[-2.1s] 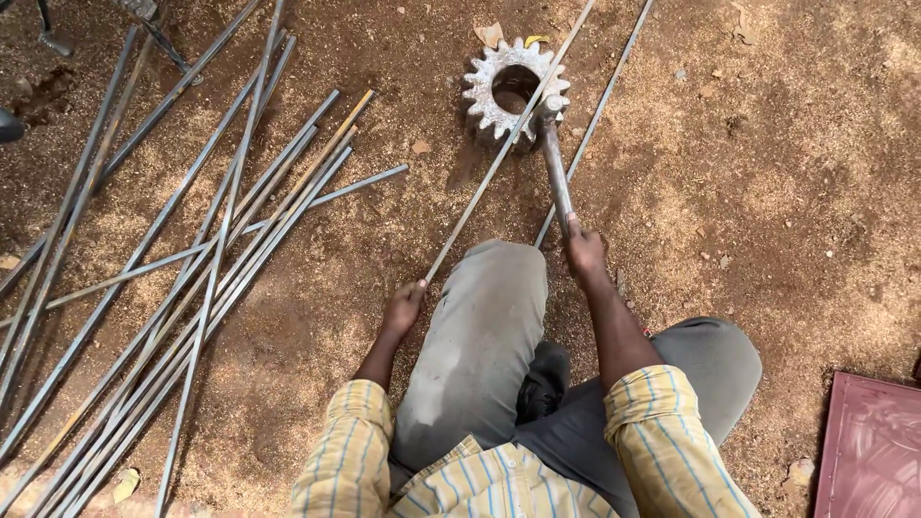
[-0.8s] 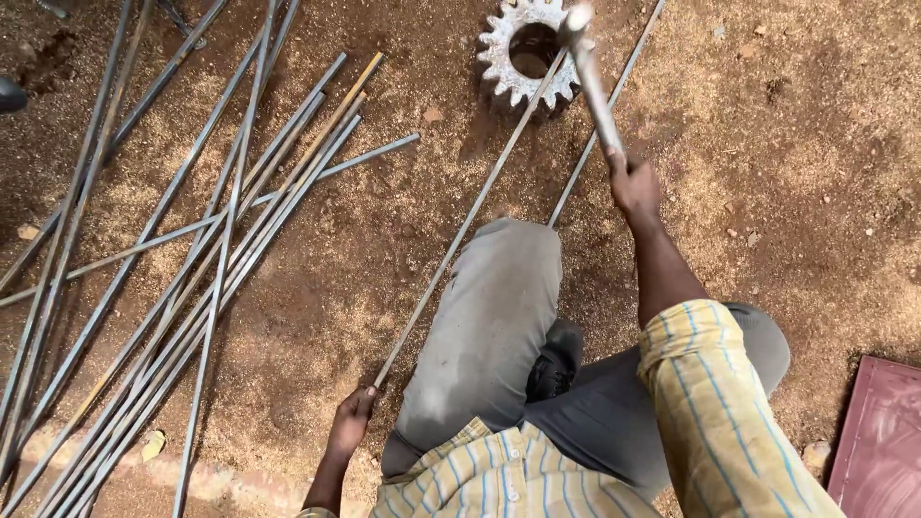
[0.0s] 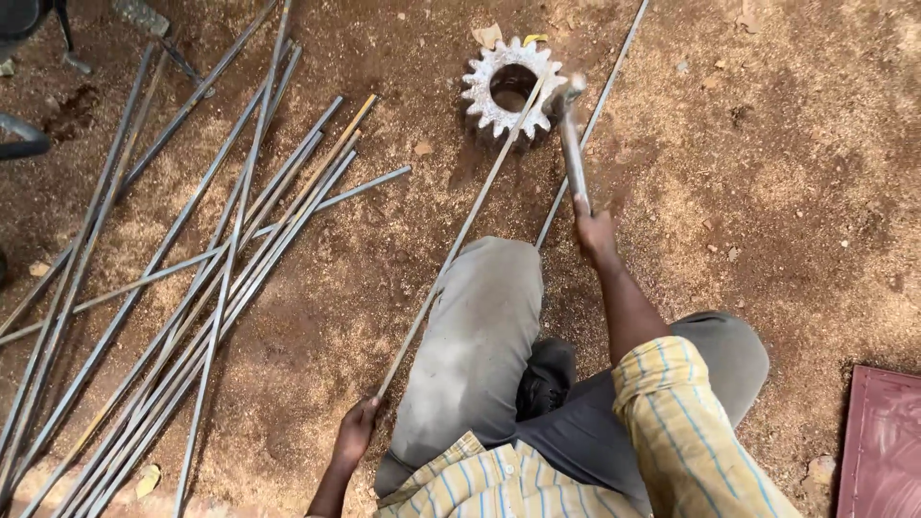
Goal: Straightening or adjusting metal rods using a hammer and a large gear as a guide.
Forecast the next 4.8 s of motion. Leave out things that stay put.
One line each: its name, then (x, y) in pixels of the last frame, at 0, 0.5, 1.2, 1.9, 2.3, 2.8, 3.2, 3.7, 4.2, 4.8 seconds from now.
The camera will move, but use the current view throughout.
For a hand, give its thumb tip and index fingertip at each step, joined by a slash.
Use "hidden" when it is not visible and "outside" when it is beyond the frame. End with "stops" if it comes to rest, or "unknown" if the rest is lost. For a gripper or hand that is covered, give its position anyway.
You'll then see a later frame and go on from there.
metal-handled hammer: (571, 150) (561, 159) (558, 150) (562, 160) (558, 166) (584, 160) (589, 166) (567, 173) (565, 158) (562, 162)
long square metal rod: (460, 237) (498, 103) (584, 158) (799, 139) (741, 131) (574, 128) (529, 128) (501, 127) (369, 227) (497, 184)
left hand: (378, 397)/(383, 399) (426, 254)/(427, 246) (538, 294)/(584, 265) (770, 219)/(835, 236) (729, 210)/(761, 263) unknown
right hand: (581, 201)/(578, 223) (576, 204)/(586, 225) (571, 204)/(579, 222) (575, 210)/(582, 227) (565, 217)/(573, 239) (586, 204)/(583, 230) (595, 210)/(595, 239) (582, 224)/(583, 252) (582, 207)/(580, 229) (577, 213)/(579, 235)

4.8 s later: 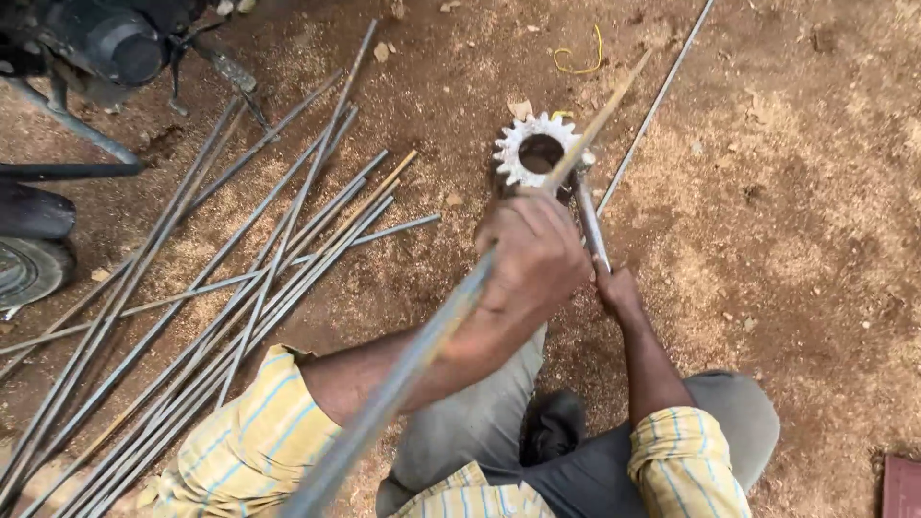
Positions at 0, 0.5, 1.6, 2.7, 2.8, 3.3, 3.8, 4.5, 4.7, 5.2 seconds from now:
metal-handled hammer: (589, 216) (594, 217) (635, 132) (527, 169) (503, 165) (596, 202) (659, 142) (651, 114) (598, 178) (603, 190)
long square metal rod: (535, 199) (452, 268) (493, 255) (543, 217) (553, 216) (442, 241) (493, 256) (483, 250) (497, 263) (441, 250)
left hand: (524, 195)/(502, 182) (391, 334)/(388, 334) (385, 401)/(390, 406) (509, 223)/(480, 214) (508, 223)/(480, 213) (379, 299)/(361, 314) (398, 392)/(395, 411) (357, 439)/(362, 440) (359, 459)/(368, 462) (357, 338)/(350, 339)
right hand: (598, 264)/(598, 286) (601, 259)/(589, 275) (627, 190)/(619, 203) (488, 207)/(484, 283) (488, 225)/(489, 273) (609, 240)/(591, 252) (641, 200)/(621, 217) (638, 174)/(621, 191) (613, 229)/(608, 243) (605, 235)/(600, 249)

